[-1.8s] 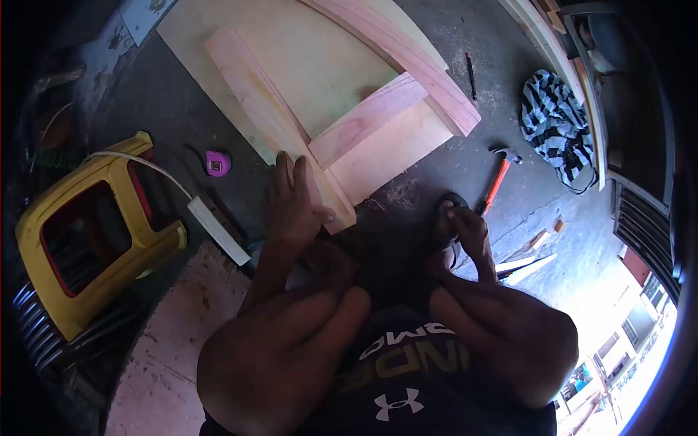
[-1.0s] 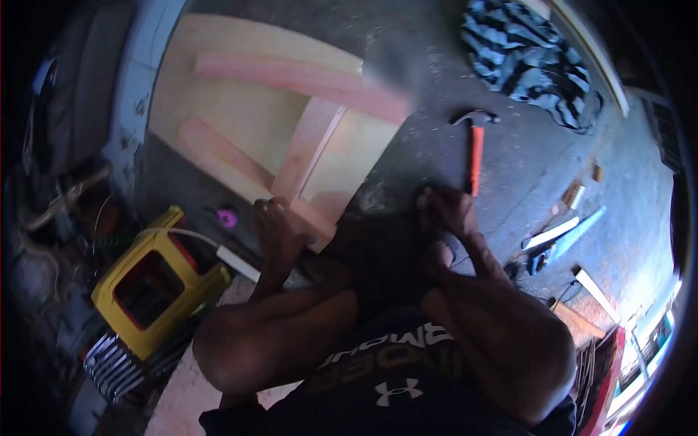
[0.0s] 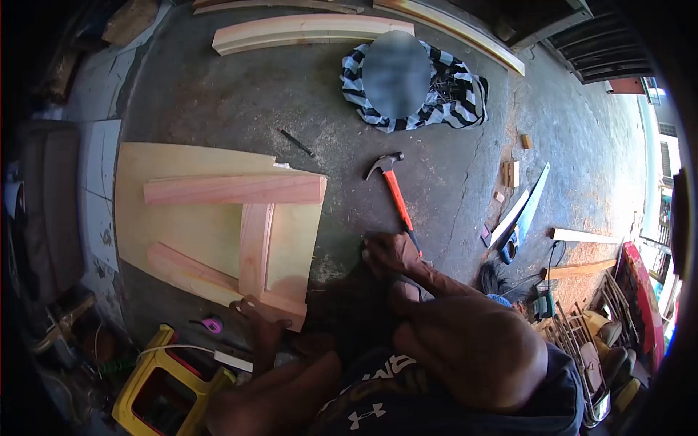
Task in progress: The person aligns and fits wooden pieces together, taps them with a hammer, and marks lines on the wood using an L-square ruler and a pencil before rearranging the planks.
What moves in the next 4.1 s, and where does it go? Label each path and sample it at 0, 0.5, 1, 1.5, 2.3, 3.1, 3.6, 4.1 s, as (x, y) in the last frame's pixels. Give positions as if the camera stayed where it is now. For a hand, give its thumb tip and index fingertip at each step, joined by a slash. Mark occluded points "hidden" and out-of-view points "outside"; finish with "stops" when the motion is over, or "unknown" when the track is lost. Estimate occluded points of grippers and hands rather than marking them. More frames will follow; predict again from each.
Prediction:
metal L-square ruler: (505, 221) (505, 221) (505, 221) (509, 217) (308, 304) (303, 305) (335, 308) (336, 322)
left hand: (287, 324)/(243, 298) (292, 323)/(246, 300) (296, 324)/(254, 296) (267, 320)/(245, 303) (249, 295)/(250, 269) (278, 330)/(275, 320) (307, 338)/(301, 325) (299, 336)/(294, 324)
right hand: (369, 245)/(369, 241) (369, 245)/(370, 242) (421, 231)/(415, 224) (380, 266)/(366, 249) (328, 285)/(319, 269) (296, 285)/(292, 281) (312, 272)/(303, 269) (315, 276)/(307, 274)

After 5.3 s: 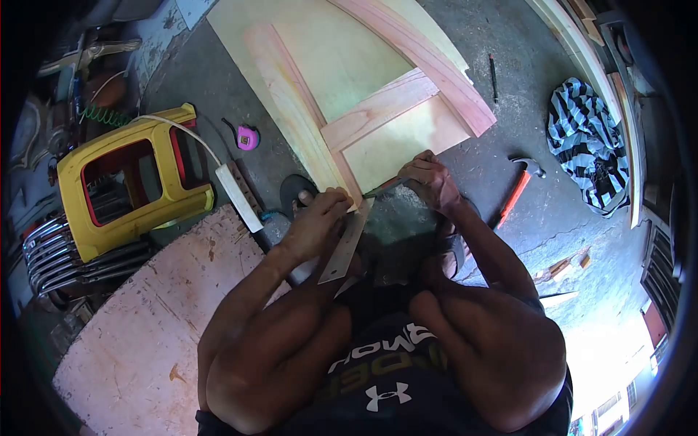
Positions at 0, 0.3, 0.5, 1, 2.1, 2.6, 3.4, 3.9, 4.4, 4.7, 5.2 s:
H-shaped wooden frame: (377, 110) (377, 110) (368, 114) (415, 61) (435, 30) (432, 24) stops
metal L-square ruler: (352, 232) (391, 188) (406, 144) (554, 139) (486, 110) (482, 107) (480, 110) (485, 97) (483, 96) (487, 103) (487, 96)
dark pencil: (493, 78) (493, 78) (493, 78) (493, 78) (493, 78) (493, 78) (493, 78) (493, 78) (523, 103) (507, 154) (478, 130)
left hand: (343, 225)/(351, 206) (333, 201)/(353, 185) (340, 186)/(357, 181) (411, 154)/(424, 141) (449, 137)/(478, 124) (454, 137)/(477, 125) stops
right hand: (407, 186)/(403, 175) (426, 189)/(424, 177) (445, 196)/(446, 187) (511, 200)/(511, 194) (496, 176)/(489, 173) (492, 175)/(486, 172) (491, 175)/(485, 173) (540, 42)/(542, 34) (523, 117)/(522, 97) (510, 165)/(510, 148) (489, 138)/(492, 128)

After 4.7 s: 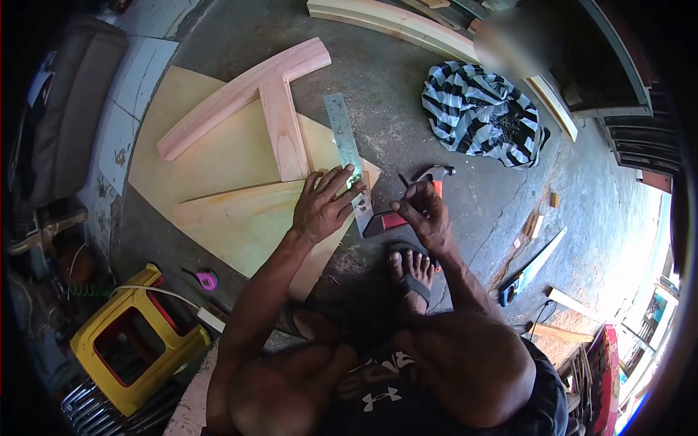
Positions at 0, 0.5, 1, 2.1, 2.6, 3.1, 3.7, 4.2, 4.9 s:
metal L-square ruler: (351, 169) (347, 164) (348, 168) (417, 156) (446, 169) stops
dark pencil: (407, 185) (368, 184) (379, 199) (431, 188) hidden hidden (375, 177) (374, 178) (386, 205)
curved wooden plank: (398, 22) (398, 22) (398, 22) (398, 22) (393, 8) (367, 20) (339, 117) (345, 117) (349, 131)
left hand: (351, 204)/(361, 185) (348, 204)/(360, 185) (349, 205)/(360, 186) (339, 205)/(334, 168) (334, 208)/(331, 169) (341, 191)/(325, 150) (326, 118)/(314, 103) (327, 127)/(313, 112) (328, 125)/(310, 113)
right hand: (404, 203)/(398, 186) (373, 193)/(374, 181) (382, 199)/(382, 190) (412, 222)/(423, 205) (452, 53)/(467, 22) (402, 107)/(425, 91) (338, 221)/(369, 177) (340, 226)/(370, 182) (359, 221)/(371, 206)

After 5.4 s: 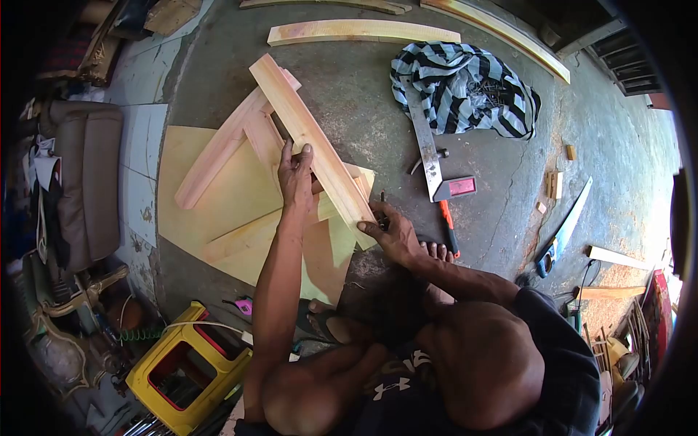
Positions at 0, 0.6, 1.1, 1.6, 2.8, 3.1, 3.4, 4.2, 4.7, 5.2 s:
dark pencil: (383, 202) (382, 199) (382, 199) (382, 199) (289, 72) (287, 64) (304, 88) (362, 176) (366, 183) (373, 197)
curved wooden plank: (314, 149) (316, 146) (315, 146) (316, 148) (311, 137) (311, 137) (310, 136) (314, 144) stops
left hand: (310, 145)/(295, 138) (308, 146)/(293, 139) (308, 146)/(292, 135) (329, 155)/(292, 125) stops
right hand: (360, 225)/(371, 208) (360, 227)/(371, 207) (360, 227)/(372, 208) (360, 226)/(373, 205) (297, 75)/(304, 82) (291, 63)/(295, 69) (294, 61)/(302, 70) (372, 184)/(364, 175) (376, 195)/(370, 184) (385, 213)/(376, 204)

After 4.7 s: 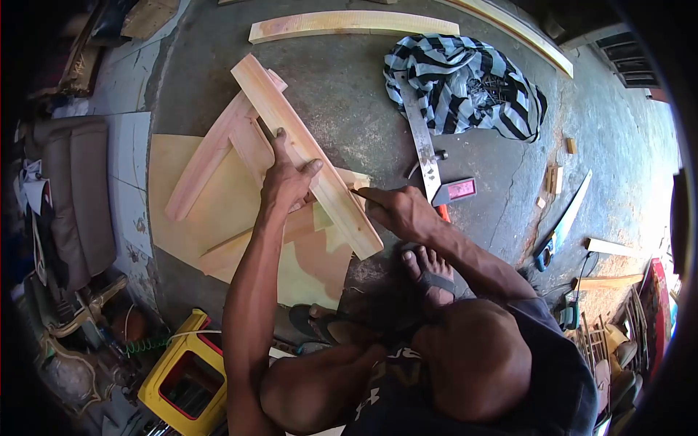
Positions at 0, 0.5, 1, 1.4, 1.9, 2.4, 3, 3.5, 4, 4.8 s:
H-shaped wooden frame: (252, 149) (252, 149) (252, 149) (263, 169) (228, 209) (220, 251) (203, 250) (203, 255) (227, 260) (247, 252)
dark pencil: (361, 194) (369, 208) hidden hidden hidden hidden hidden hidden hidden hidden
curved wooden plank: (309, 154) (309, 154) (303, 157) (387, 136) (385, 137) (361, 141) (310, 168) (343, 152) (317, 182) (360, 149)
left hand: (317, 165)/(278, 136) (315, 163)/(279, 135) (316, 181)/(288, 163) (317, 240)/(319, 208) (229, 234)/(218, 220) (264, 239)/(223, 213) (246, 264)/(218, 230) (257, 308)/(254, 279) (289, 298)/(281, 277) (210, 243)/(186, 229)
right hand: (372, 208)/(365, 194) (382, 224)/(372, 215) (351, 238)/(368, 208) (435, 231)/(442, 202) (441, 242)/(448, 215) (442, 256)/(447, 221) (413, 258)/(417, 224) (422, 253)/(430, 218) (398, 267)/(406, 227) (429, 230)/(435, 200)

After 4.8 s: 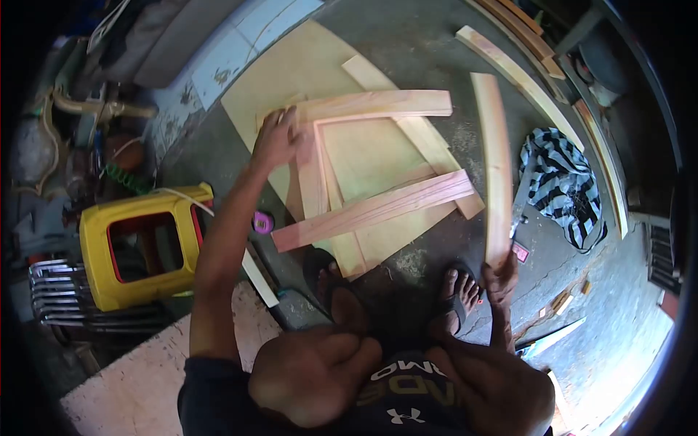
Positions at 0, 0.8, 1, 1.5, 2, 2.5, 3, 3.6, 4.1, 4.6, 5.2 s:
H-shaped wooden frame: (312, 172) (329, 197) (330, 198) (359, 187) (391, 220) (383, 224) (388, 198) (367, 176) (338, 176) (335, 176) (340, 167)
orange-handled claw hammer: hidden (508, 246) (509, 264) (582, 261) (602, 211) (512, 198) (585, 274) (513, 309) (507, 314) stops
curved wooden plank: (496, 169) (533, 184) (533, 184) (533, 184) (533, 184) (533, 184) (533, 184) (533, 184) (533, 184) (531, 169) (497, 151)
left hand: (302, 135)/(292, 105) (304, 148)/(296, 126) (297, 167)/(294, 138) (323, 127)/(344, 93) (352, 160)/(384, 131) (354, 169)/(378, 138) (342, 131)/(381, 90) (337, 128)/(344, 99) (315, 134)/(318, 105) (271, 184)/(255, 167) (391, 237)/(401, 202)
right hand: (486, 264)/(504, 245) (500, 278)/(505, 279) (512, 290)/(515, 292) (563, 288)/(563, 287) (575, 274)/(560, 262) (520, 275)/(525, 260) (565, 295)/(563, 293) (512, 306)/(528, 300) (461, 210)/(461, 214) (535, 234)/(557, 222) (488, 236)/(514, 222)

